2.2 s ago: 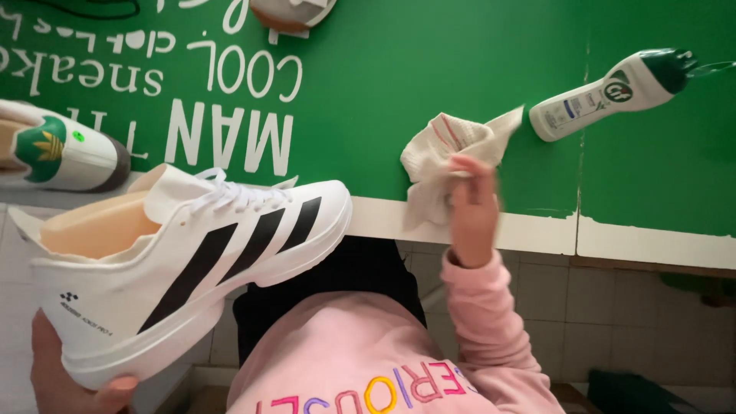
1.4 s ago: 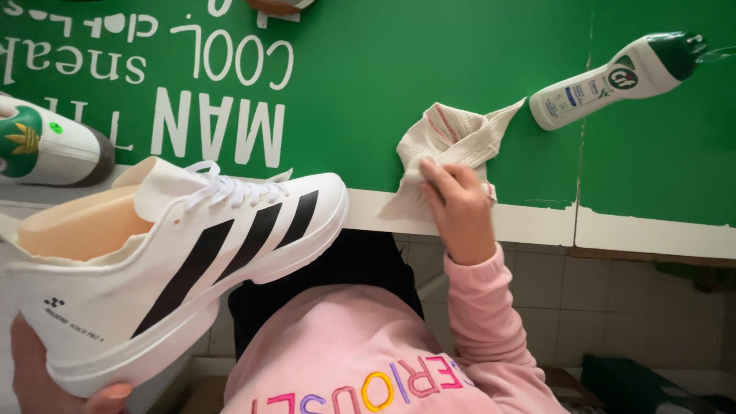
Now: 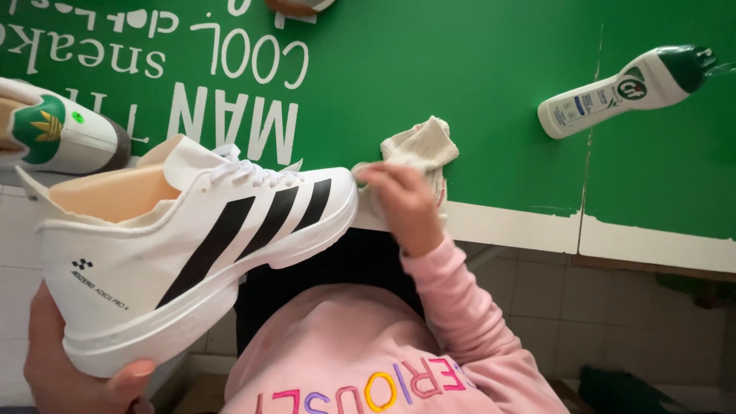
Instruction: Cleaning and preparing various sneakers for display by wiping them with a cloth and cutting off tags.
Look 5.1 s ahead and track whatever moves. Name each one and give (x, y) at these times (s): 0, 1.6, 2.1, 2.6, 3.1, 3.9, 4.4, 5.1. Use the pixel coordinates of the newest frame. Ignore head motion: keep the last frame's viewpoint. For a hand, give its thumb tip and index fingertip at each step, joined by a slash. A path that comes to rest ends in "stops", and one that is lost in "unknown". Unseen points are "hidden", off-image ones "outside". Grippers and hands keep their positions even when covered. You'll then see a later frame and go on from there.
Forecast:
white sneaker with black stripes: (195, 247) hidden hidden (217, 267) (237, 250) (227, 253) (226, 256) (220, 278)
off-white cloth with red stripes: (416, 161) (405, 177) (412, 158) (413, 169) (415, 172) (391, 206) (375, 215) (349, 233)
right hand: (379, 191)/(360, 180) (356, 229)/(344, 216) (375, 196)/(358, 180) (368, 203)/(347, 189) (405, 195)/(392, 178) (319, 264)/(306, 254) (282, 286)/(260, 286) (283, 286)/(243, 286)

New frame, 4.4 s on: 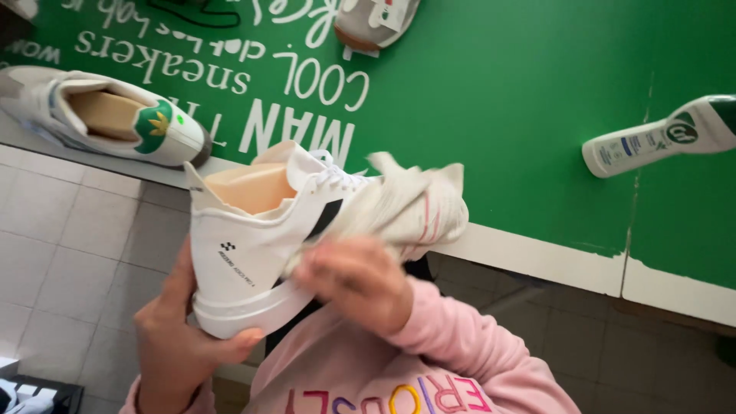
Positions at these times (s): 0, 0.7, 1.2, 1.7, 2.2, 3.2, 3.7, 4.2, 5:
white sneaker with black stripes: (274, 236) (273, 246) (271, 249) (271, 248) (280, 245) (259, 256) (251, 258) (259, 255) (255, 247)
off-white cloth with red stripes: (408, 207) (388, 213) (383, 217) (386, 215) (402, 204) (355, 223) (334, 217) (346, 222) (340, 228)
left hand: (268, 322)/(195, 231) (282, 331)/(199, 227) (285, 339)/(201, 230) (285, 335)/(200, 227) (289, 332)/(203, 222) (283, 339)/(185, 226) (277, 340)/(183, 225) (277, 338)/(196, 221) (272, 332)/(185, 212)
right hand: (320, 264)/(306, 257) (325, 259)/(297, 248) (325, 262)/(295, 253) (327, 269)/(299, 259) (362, 241)/(337, 236) (329, 248)/(315, 251) (321, 241)/(306, 245) (317, 249)/(309, 251) (327, 239)/(326, 228)

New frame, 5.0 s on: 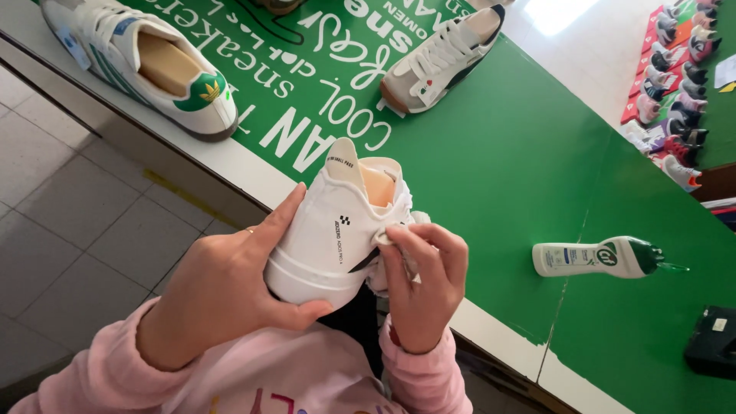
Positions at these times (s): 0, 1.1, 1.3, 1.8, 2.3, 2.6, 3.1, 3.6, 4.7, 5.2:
off-white cloth with red stripes: (405, 236) (419, 241) (422, 241) (422, 242) (421, 241) (425, 237) (420, 237) (422, 238) stops
left hand: (325, 305)/(297, 180) (331, 311)/(304, 188) (330, 314)/(304, 192) (332, 314)/(308, 193) (330, 312)/(306, 190) (328, 305)/(301, 186) (331, 307)/(306, 186) (332, 309)/(308, 190) (329, 312)/(309, 192) (327, 308)/(304, 188)
right hand: (386, 243)/(398, 232) (383, 260)/(386, 252) (382, 259)/(384, 252) (381, 258)/(383, 252) (382, 258)/(383, 250) (389, 256)/(390, 243) (388, 261)/(385, 248) (384, 258)/(381, 246) (384, 256)/(382, 248) (394, 260)/(392, 250)

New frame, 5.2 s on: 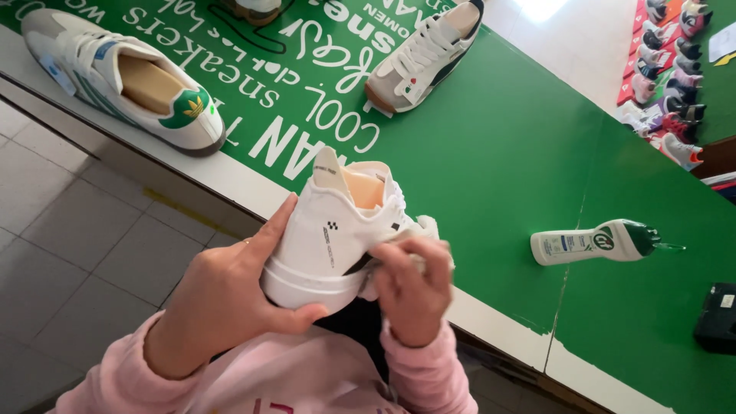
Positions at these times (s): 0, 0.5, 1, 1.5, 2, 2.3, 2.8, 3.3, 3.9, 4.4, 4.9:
white sneaker with black stripes: (333, 230) (332, 227) (338, 231) (337, 230) (338, 236) (319, 232) (299, 255) (332, 273) (339, 286) (333, 291) (327, 284)
off-white cloth with red stripes: (416, 233) (416, 252) (441, 252) (444, 247) (418, 263) (509, 300) (459, 285) (468, 293) (482, 277) (431, 281) (459, 281)
left hand: (321, 309)/(289, 192) (297, 298)/(277, 189) (301, 294)/(281, 191) (312, 297)/(287, 190) (300, 296)/(281, 195) (241, 265)/(245, 190) (245, 283)/(252, 211) (273, 292)/(282, 278) (295, 330)/(316, 333) (286, 343)/(306, 343) (277, 338)/(296, 335)
right hand: (386, 258)/(383, 248) (437, 239)/(446, 223) (425, 250)/(420, 223) (394, 255)/(384, 233) (425, 261)/(420, 242) (595, 305)/(613, 296) (421, 298)/(416, 287) (508, 299)/(511, 283) (444, 268)/(443, 252) (441, 251)/(434, 231) (433, 250)/(433, 229)

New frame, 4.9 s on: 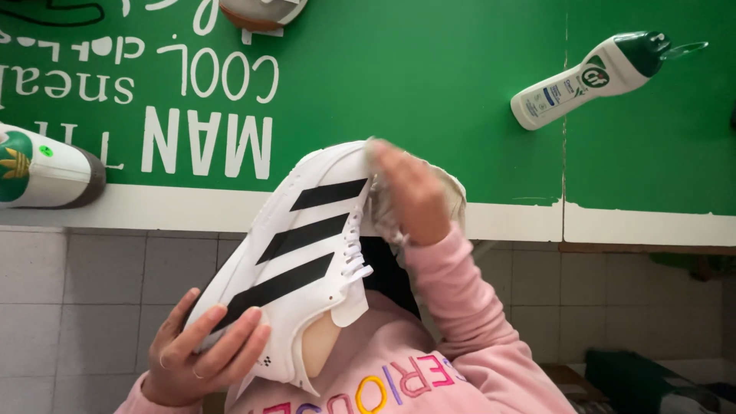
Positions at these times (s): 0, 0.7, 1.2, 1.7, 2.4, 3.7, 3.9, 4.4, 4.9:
white sneaker with black stripes: (287, 259) (248, 209) (281, 177) (296, 160) (297, 148) (308, 153) (319, 153) (332, 152) (307, 174)
off-white cloth with red stripes: (431, 198) (424, 190) (410, 164) (399, 207) (391, 222) (396, 228) (404, 204) (424, 168) (398, 195)
left hand: (257, 333)/(268, 330) (238, 292)/(166, 267) (271, 277)/(209, 224) (304, 276)/(248, 231) (249, 258)/(241, 224) (295, 231)/(333, 215) (310, 231)/(343, 215) (353, 271)/(362, 236) (370, 243)/(346, 203)
right hand: (391, 172)/(378, 149) (476, 154)/(470, 143) (434, 129)/(412, 116) (336, 200)/(333, 168) (394, 251)/(373, 234) (389, 266)/(394, 220) (395, 238)/(399, 191) (360, 209)/(411, 153) (364, 228)/(379, 186)

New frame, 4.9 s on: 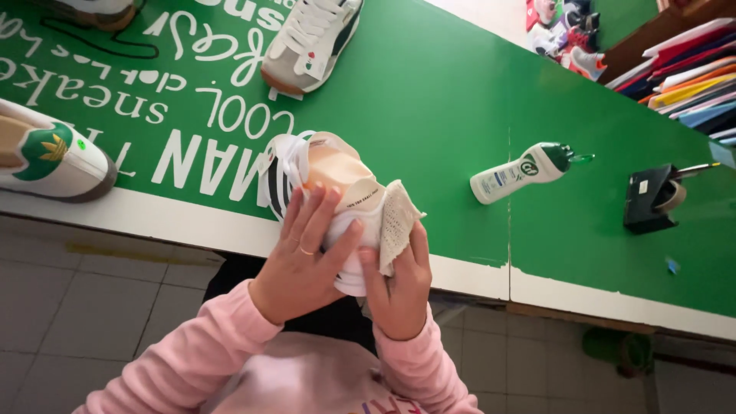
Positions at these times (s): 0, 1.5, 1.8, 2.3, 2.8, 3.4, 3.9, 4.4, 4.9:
white sneaker with black stripes: (328, 201) (327, 224) (325, 220) (330, 227) (329, 227) (328, 226) (331, 229) stops
off-white cloth with red stripes: (397, 224) (397, 244) (394, 243) (393, 254) (388, 242) (397, 265) (389, 242) (378, 283) (368, 282)
left hand: (365, 266)/(359, 224) (343, 311)/(338, 221) (343, 311)/(336, 222) (340, 310)/(337, 227) (347, 313)/(341, 230) (347, 310)/(345, 235) (348, 311)/(344, 234) (347, 310)/(345, 237) (347, 316)/(352, 241)
right hand: (367, 248)/(383, 215) (388, 255)/(394, 241) (380, 260)/(389, 247) (400, 245)/(415, 232) (382, 251)/(387, 226) (394, 254)/(391, 246) (392, 256)/(390, 227) (370, 293)/(374, 271) (361, 309)/(369, 267)

